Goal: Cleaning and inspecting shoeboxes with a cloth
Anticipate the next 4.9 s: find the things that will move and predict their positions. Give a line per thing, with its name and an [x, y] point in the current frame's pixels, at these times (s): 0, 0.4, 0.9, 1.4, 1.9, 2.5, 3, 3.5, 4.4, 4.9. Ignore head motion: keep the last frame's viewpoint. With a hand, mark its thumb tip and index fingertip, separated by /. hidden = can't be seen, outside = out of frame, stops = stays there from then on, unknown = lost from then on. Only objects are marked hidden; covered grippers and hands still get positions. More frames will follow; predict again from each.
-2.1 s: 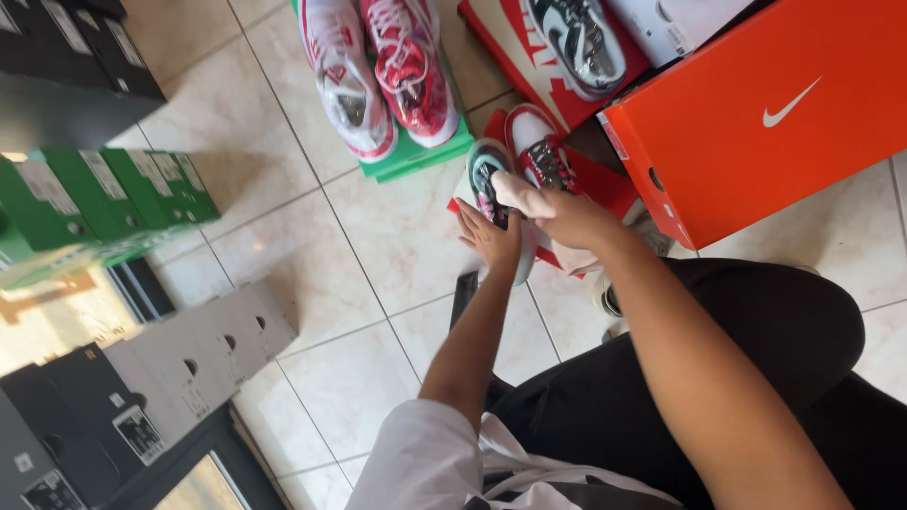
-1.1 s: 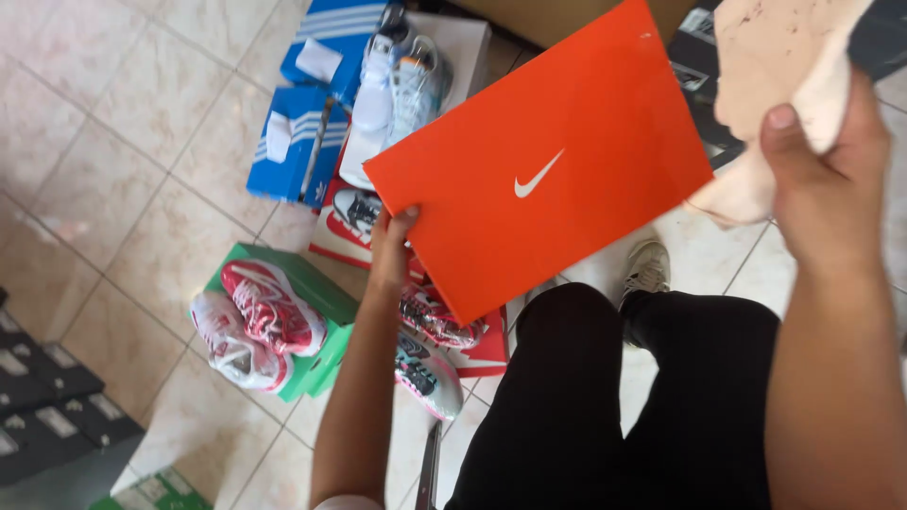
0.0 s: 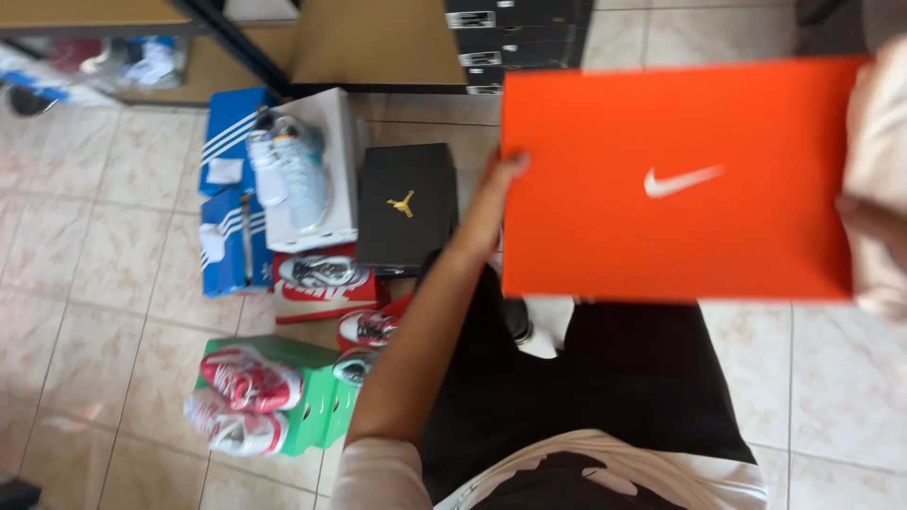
beige cloth: [879, 170] [783, 150] [711, 201] [654, 158] [439, 147] [534, 145] [683, 221] [668, 161] [476, 153] [501, 157]
orange Nike shoebox: [683, 181] [663, 148] [630, 202] [553, 191] stops
black Jordan shoebox: [407, 204] [407, 204] [407, 204] [407, 204] [408, 197] [450, 157] [596, 155] [612, 184] stops
black Jordan shoebox: hidden [422, 213] [422, 213] [422, 213] [422, 213] [422, 213] [422, 213] [422, 213] [438, 206] [443, 195]
left hand: [520, 157]/[520, 145] [575, 105]/[569, 114] [562, 170]/[561, 170] [480, 177]/[477, 166] [407, 247]/[370, 234] [429, 212]/[422, 223] [551, 182]/[539, 168] [468, 189]/[466, 184] [407, 243]/[403, 253] [401, 223]/[406, 241]
right hand: [846, 190]/[831, 183] [762, 173]/[783, 147] [702, 211]/[716, 197] [663, 169]/[659, 159] [446, 153]/[451, 142] [533, 161]/[536, 152] [675, 220]/[678, 212] [673, 188]/[677, 164] [474, 159]/[480, 155] [495, 161]/[502, 168]

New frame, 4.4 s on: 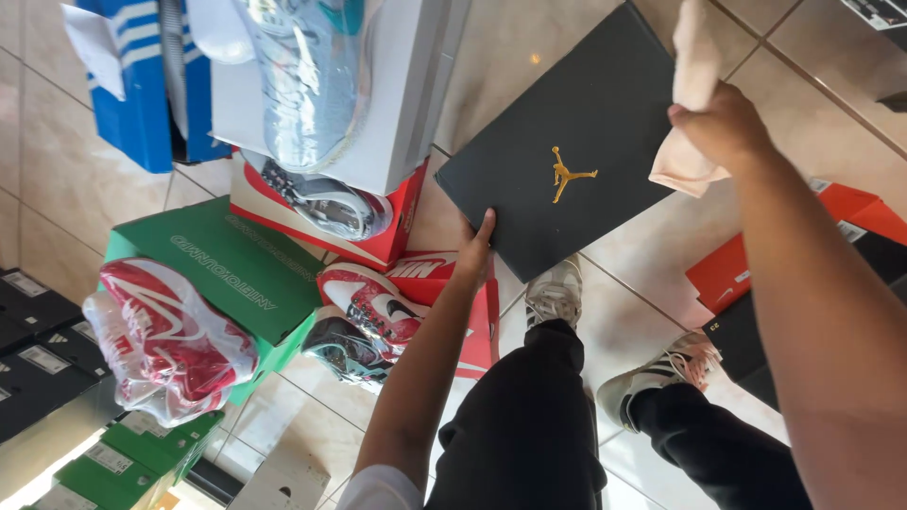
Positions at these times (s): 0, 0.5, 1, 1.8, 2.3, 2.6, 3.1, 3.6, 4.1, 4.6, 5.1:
beige cloth: [690, 99] [748, 163] outside outside outside outside outside outside outside outside outside
black Jordan shoebox: [564, 163] [589, 169] [784, 359] outside outside outside outside outside outside outside outside
left hand: [491, 216]/[475, 206] [498, 203]/[490, 204] [501, 398]/[505, 315] outside outside outside outside outside outside outside outside
right hand: [680, 116]/[691, 101] [735, 172]/[732, 177] outside outside outside outside outside outside outside outside outside

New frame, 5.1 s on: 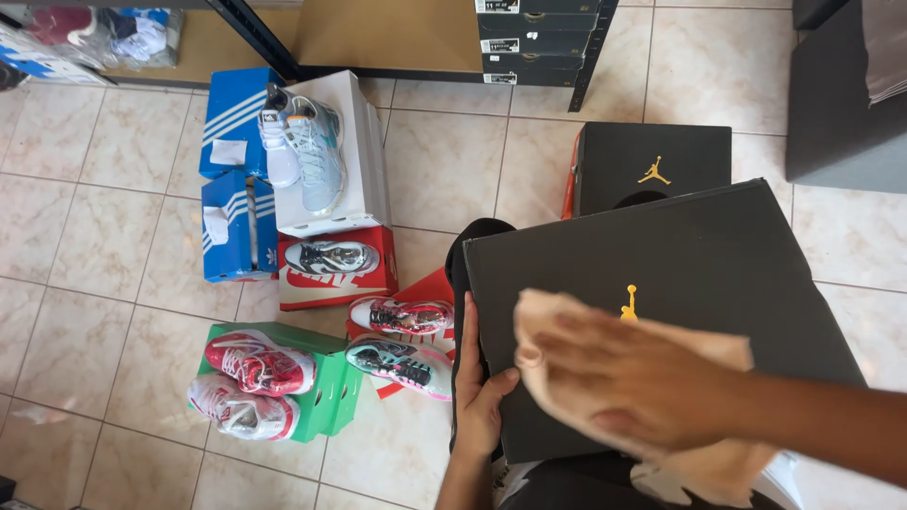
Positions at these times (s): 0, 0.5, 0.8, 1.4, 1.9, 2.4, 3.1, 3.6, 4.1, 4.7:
beige cloth: [609, 375] [637, 360] [668, 259] [674, 316] [792, 371] [790, 370] [802, 444] [702, 282] [716, 296] [712, 247]
black Jordan shoebox: [645, 319] [639, 318] [637, 320] [623, 323] [605, 326] [614, 326] [613, 322] [611, 242] [622, 242] [623, 229]
left hand: [510, 380]/[476, 303] [502, 377]/[468, 299] [505, 371]/[473, 292] [504, 348]/[482, 276] [590, 222]/[552, 230] [594, 224]/[551, 237] [577, 203]/[536, 219] [522, 194]/[501, 208] [526, 200]/[503, 213] [524, 204]/[502, 213]
right hand: [593, 408]/[536, 359] [623, 391]/[568, 330] [625, 268]/[601, 207] [629, 328]/[602, 262] [770, 385]/[815, 306] [780, 335]/[752, 313] [815, 401]/[775, 360] [734, 273]/[715, 253] [714, 284]/[687, 246] [711, 246]/[674, 237]

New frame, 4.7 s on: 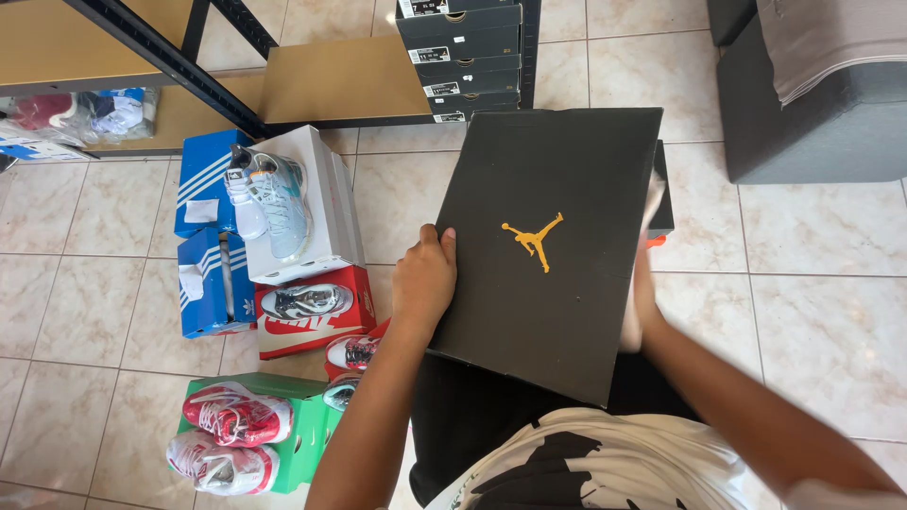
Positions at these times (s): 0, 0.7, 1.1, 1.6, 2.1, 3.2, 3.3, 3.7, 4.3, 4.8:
beige cloth: [642, 255] [691, 302] [681, 300] [673, 345] [604, 294] [586, 328] [586, 324] [586, 311] [558, 285] [537, 290]
black Jordan shoebox: [541, 246] [572, 284] [566, 292] [503, 300] [459, 280] [443, 290] [444, 281] [444, 279] [445, 270] [442, 258]
left hand: [446, 233]/[433, 242] [487, 333]/[456, 320] [419, 195]/[419, 189] [354, 260]/[374, 256] [322, 327]/[337, 313] [310, 344]/[329, 329] [311, 346]/[330, 333] [313, 339]/[331, 327] [334, 363]/[311, 329] [420, 243]/[404, 185]
right hand: [640, 254]/[609, 248] [650, 279]/[637, 236] [641, 292]/[624, 239] [686, 344]/[670, 322] [590, 353]/[597, 300] [582, 356]/[583, 307] [585, 339]/[584, 293] [588, 301]/[580, 257] [576, 343]/[560, 295] [546, 341]/[529, 313]

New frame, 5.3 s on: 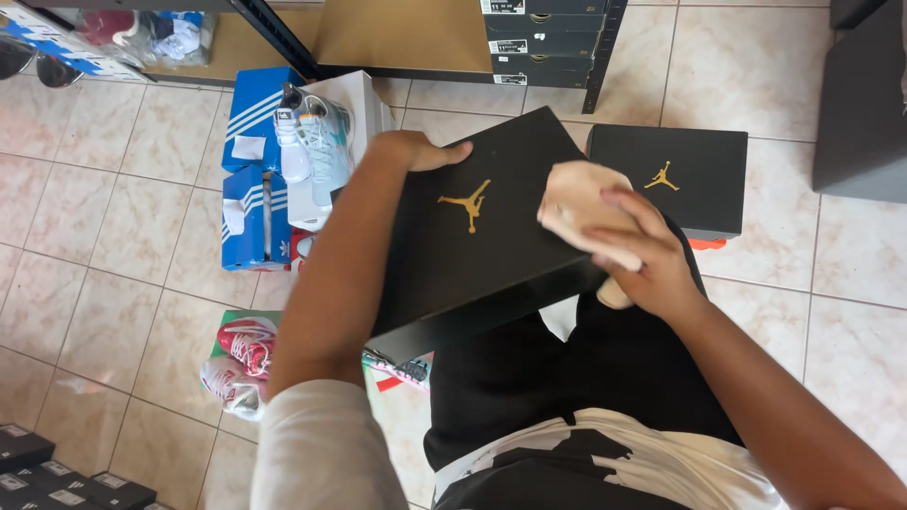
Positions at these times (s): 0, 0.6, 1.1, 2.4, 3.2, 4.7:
beige cloth: [584, 213] [466, 314] [450, 344] [605, 195] [506, 357] [649, 240]
black Jordan shoebox: [475, 220] [482, 217] [488, 214] [492, 293] [421, 325] [497, 296]
left hand: [482, 151]/[432, 150] [457, 138]/[440, 168] [452, 148]/[441, 179] [538, 217]/[503, 216] [401, 190]/[393, 213] [465, 190]/[441, 171]
right hand: [594, 250]/[588, 226] [484, 342]/[451, 333] [457, 368]/[425, 362] [628, 166]/[617, 148] [513, 374]/[495, 324] [632, 220]/[645, 177]

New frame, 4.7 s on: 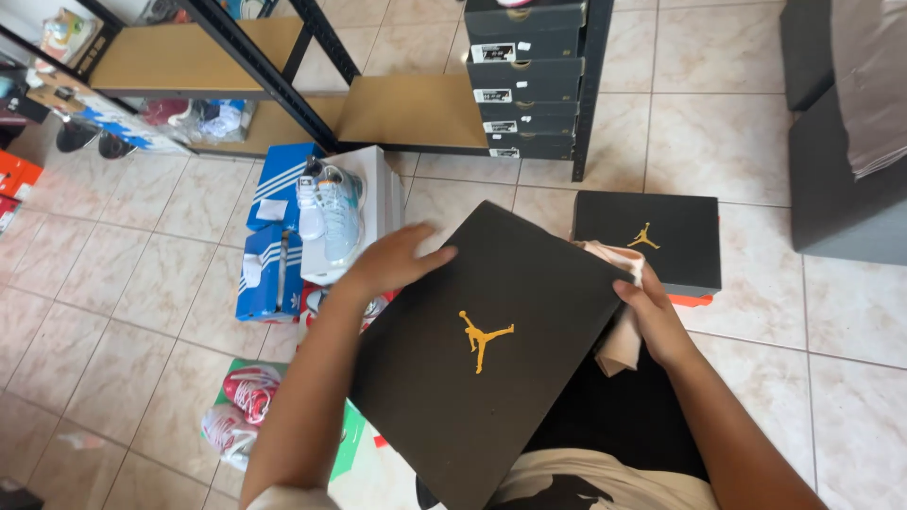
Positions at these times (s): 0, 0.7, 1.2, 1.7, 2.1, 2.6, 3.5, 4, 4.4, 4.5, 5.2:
beige cloth: [621, 297] [736, 382] [810, 323] [487, 180] [512, 149] [587, 88] [419, 203] [422, 226] [493, 132] [414, 213] [482, 142]
black Jordan shoebox: [482, 347] [532, 378] [592, 358] [556, 316] [544, 303] [542, 290] [558, 286] [553, 292] [552, 274] [554, 281] [532, 277]
left hand: [453, 249]/[435, 233] [382, 331]/[401, 317] [413, 302]/[409, 287] [386, 264]/[375, 232] [387, 256]/[386, 225] [383, 254]/[375, 226] [391, 245]/[385, 214] [381, 250]/[375, 220] [385, 255]/[379, 224] [384, 257]/[378, 226] [365, 254]/[361, 221]
right hand: [603, 278]/[615, 241] [730, 427]/[710, 371] [840, 321]/[789, 307] [494, 225]/[478, 181] [512, 193]/[502, 148] [561, 141]/[563, 94] [434, 246]/[422, 214] [457, 247]/[440, 226] [491, 175]/[477, 154] [437, 246]/[424, 235] [490, 201]/[488, 139]

